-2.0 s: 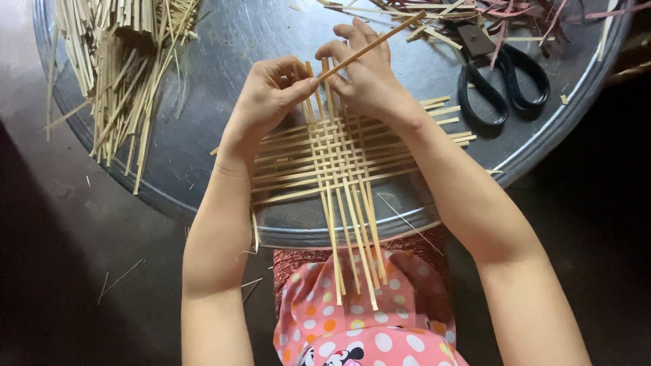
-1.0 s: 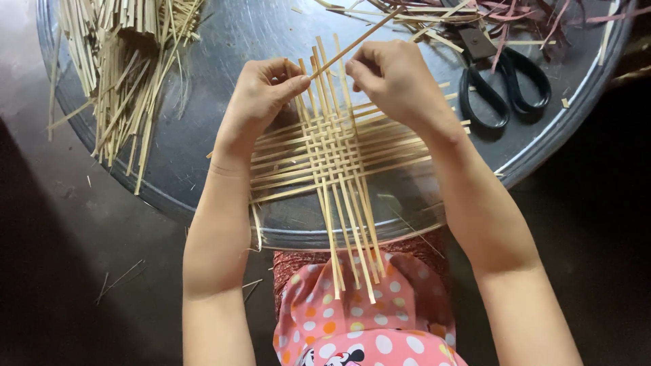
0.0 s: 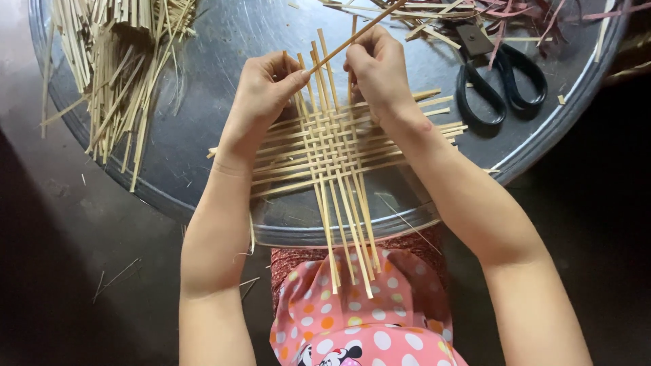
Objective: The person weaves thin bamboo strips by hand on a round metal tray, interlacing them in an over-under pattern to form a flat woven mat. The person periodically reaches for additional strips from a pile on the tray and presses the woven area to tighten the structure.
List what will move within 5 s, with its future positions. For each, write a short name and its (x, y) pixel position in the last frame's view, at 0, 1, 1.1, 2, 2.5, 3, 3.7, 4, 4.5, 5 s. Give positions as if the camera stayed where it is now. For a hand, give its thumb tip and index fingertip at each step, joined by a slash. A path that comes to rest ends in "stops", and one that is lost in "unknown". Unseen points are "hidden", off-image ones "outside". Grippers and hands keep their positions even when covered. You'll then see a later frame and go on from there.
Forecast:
thin bamboo strip: (309, 72) (309, 77) (308, 77) (306, 91) (320, 104) (324, 103) (330, 101) (332, 102) (332, 108) (333, 111)
left hand: (310, 71)/(300, 85) (313, 77)/(302, 89) (312, 75)/(300, 88) (288, 98)/(294, 92) (299, 111)/(306, 110) (289, 115)/(289, 109) (324, 139)/(318, 101) (332, 148)/(323, 104) (333, 147)/(325, 109) (335, 148)/(324, 113)
right hand: (352, 54)/(355, 54) (338, 66)/(341, 66) (338, 63)/(331, 59) (316, 147)/(317, 136) (313, 148)/(322, 139) (318, 150)/(321, 138) (340, 125)/(343, 96) (339, 130)/(344, 95) (337, 131)/(347, 107) (337, 131)/(348, 118)

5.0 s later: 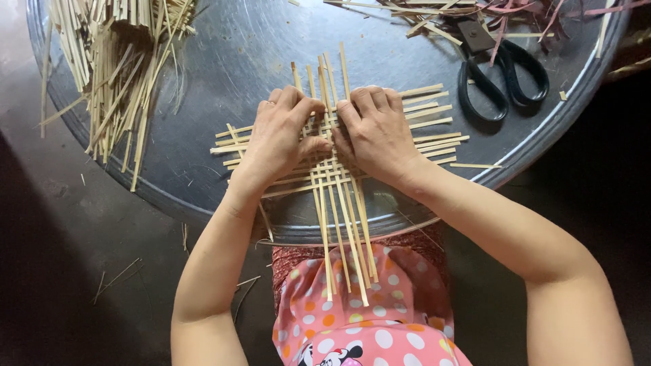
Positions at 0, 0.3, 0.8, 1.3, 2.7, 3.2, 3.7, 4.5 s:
left hand: (332, 146)/(321, 112) (332, 147)/(321, 113) (331, 146)/(321, 113) (286, 89)/(278, 80) (75, 70)/(97, 77) (103, 79)/(97, 75) (98, 78)/(94, 76) (87, 80)/(88, 75)
right hand: (333, 130)/(344, 117) (334, 130)/(345, 118) (333, 129)/(344, 118) (316, 153)/(323, 121) (321, 156)/(322, 123) stops

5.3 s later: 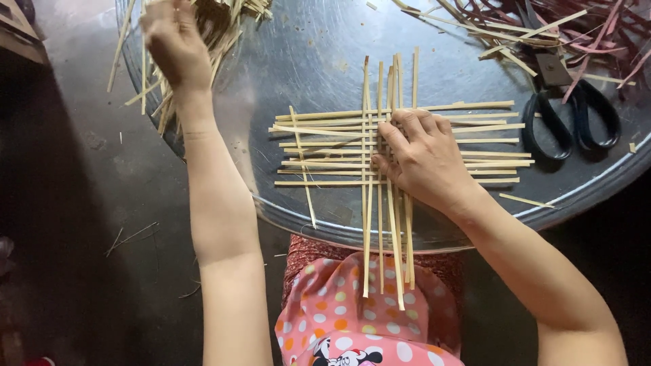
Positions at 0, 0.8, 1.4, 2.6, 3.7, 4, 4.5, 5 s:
woven bamboo mat: (389, 146) (387, 146) (387, 147) (389, 147) (387, 145) (372, 145) (377, 146) (364, 145)
thin bamboo strip: (395, 110) (395, 110) (395, 110) (395, 110) (389, 110) (393, 166) (412, 150) (395, 148)
thin bamboo strip: hidden hidden hidden (214, 67) (389, 72) (340, 57) (349, 35) (356, 81)
left hand: outside (171, 50)/(175, 59) (167, 51)/(175, 64) (171, 123)/(175, 127) (382, 84)/(385, 81) (343, 70)/(350, 69) (341, 55)/(353, 49) (350, 101)/(350, 93)
right hand: (374, 156)/(381, 128) (374, 155)/(380, 129) (374, 156)/(379, 127) (423, 112)/(424, 93) (363, 210)/(373, 162) (395, 206)/(371, 172) (401, 187)/(381, 167) (409, 188)/(391, 163)

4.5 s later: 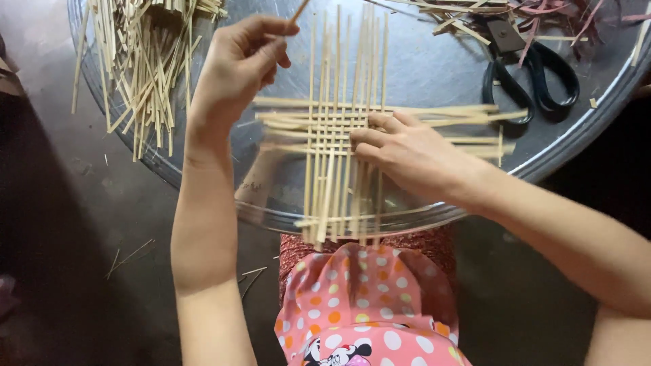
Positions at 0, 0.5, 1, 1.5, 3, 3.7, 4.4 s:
woven bamboo mat: (345, 132) (331, 132) (339, 129) (333, 134) stops
thin bamboo strip: (381, 132) (363, 132) (369, 132) stops
thin bamboo strip: (291, 22) (312, 70) (337, 108) (282, 37) (246, 51) (278, 40) (259, 28)
left hand: (286, 44)/(298, 36) (309, 90)/(308, 82) (321, 134)/(319, 115) (286, 46)/(289, 51) (244, 53)/(249, 44) (274, 52)/(270, 34) (278, 40)/(279, 34)
right hand: (372, 170)/(351, 153) (379, 170)/(357, 147) (505, 119)/(512, 91) (359, 171)/(345, 138) (295, 55)/(273, 22) (315, 50)/(297, 28) (282, 56)/(283, 53)

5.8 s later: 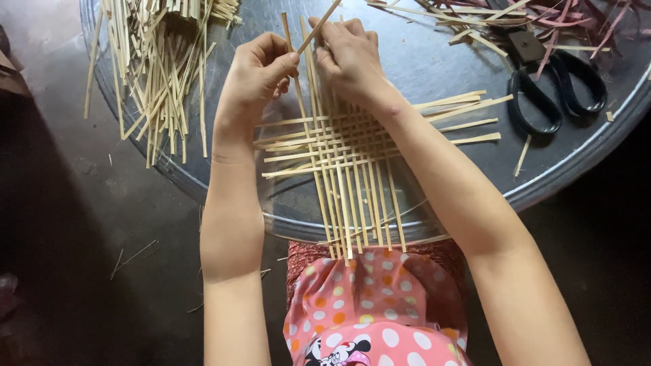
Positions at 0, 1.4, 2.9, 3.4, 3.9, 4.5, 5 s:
right hand: (320, 49)/(309, 21) (344, 45)/(333, 48) (363, 39)/(354, 29) (352, 36)/(352, 22) (343, 40)/(355, 18) (364, 30)/(360, 21) (342, 39)/(367, 36)

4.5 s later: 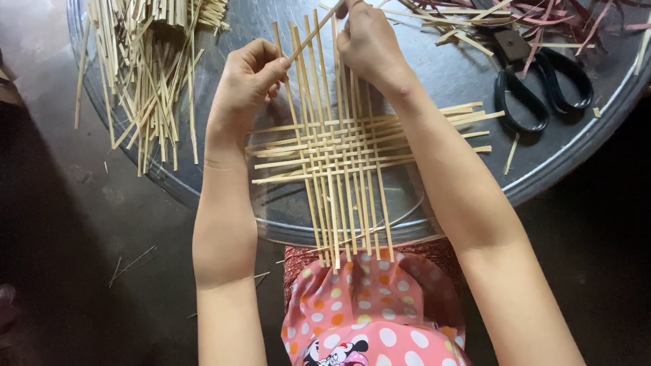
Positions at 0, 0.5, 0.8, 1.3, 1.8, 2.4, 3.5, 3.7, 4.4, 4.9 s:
woven bamboo mat: (338, 148) (336, 150) (334, 147) (334, 145) (336, 148) (334, 150) (343, 150) (348, 147) (353, 150) (351, 154)
thin bamboo strip: (375, 147) (374, 150) (372, 147) (371, 143) (372, 147) (372, 147) (383, 144) (387, 142) (391, 146) (387, 151)
thin bamboo strip: (290, 59) (290, 61) (286, 60) (286, 60) (292, 62) (288, 62) (296, 83) (301, 83) (310, 85) (308, 106)
left hand: (289, 59)/(279, 71) (290, 60)/(281, 74) (287, 58)/(281, 70) (285, 59)/(279, 72) (290, 63)/(283, 77) (284, 62)/(277, 76) (293, 70)/(288, 91) (294, 71)/(290, 92) (301, 71)/(289, 92) (302, 74)/(294, 94)
right hand: (350, 33)/(345, 24) (329, 42)/(354, 39) (328, 26)/(341, 31) (338, 27)/(346, 42) (314, 50)/(312, 53) (369, 49)/(348, 47) (350, 48)/(337, 42) (373, 35)/(358, 19) (387, 65)/(382, 66) (418, 84)/(414, 87)

